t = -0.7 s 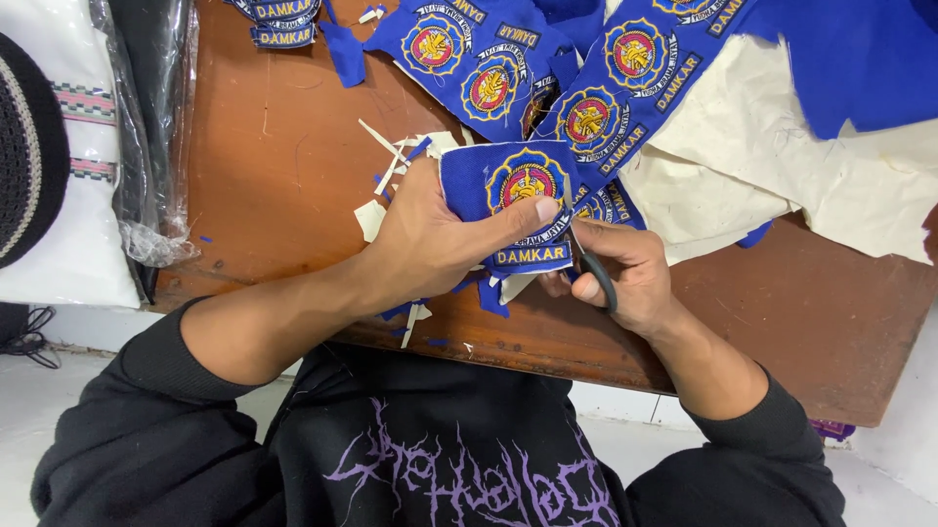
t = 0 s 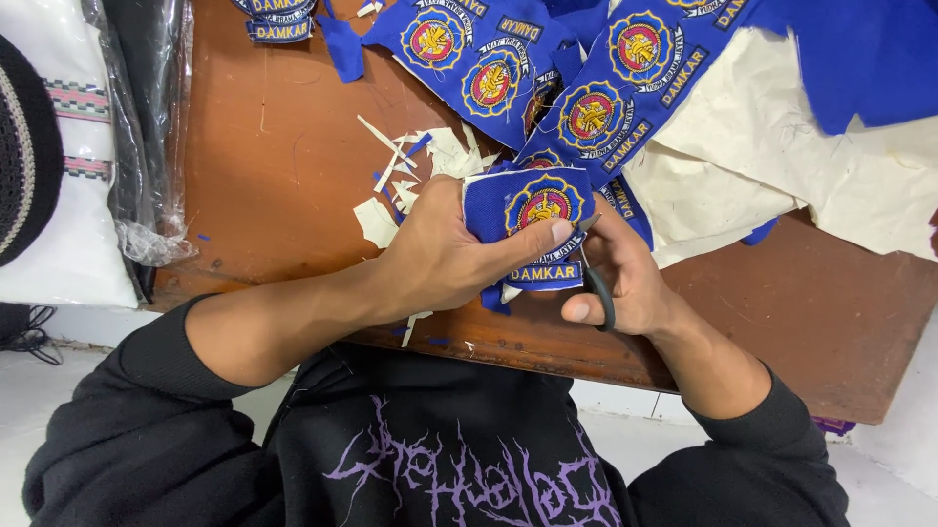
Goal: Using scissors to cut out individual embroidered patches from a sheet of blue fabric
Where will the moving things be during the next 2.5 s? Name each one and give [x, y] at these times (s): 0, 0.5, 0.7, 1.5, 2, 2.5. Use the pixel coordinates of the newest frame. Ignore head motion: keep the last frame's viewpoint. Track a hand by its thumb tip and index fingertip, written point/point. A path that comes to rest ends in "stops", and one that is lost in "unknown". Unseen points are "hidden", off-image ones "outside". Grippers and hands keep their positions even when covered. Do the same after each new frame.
black-handled scissors: [588, 269] [588, 269] [590, 263] [597, 258] stops
left hand: [563, 227]/[561, 206] [564, 227]/[559, 214] [564, 226]/[554, 227] [552, 194]/[536, 196] [551, 205]/[548, 222] [553, 205]/[549, 226]
right hand: [569, 308]/[546, 202] [563, 308]/[548, 202] [575, 298]/[552, 212] [564, 278]/[558, 224] [559, 269]/[552, 218] [562, 270]/[556, 223]

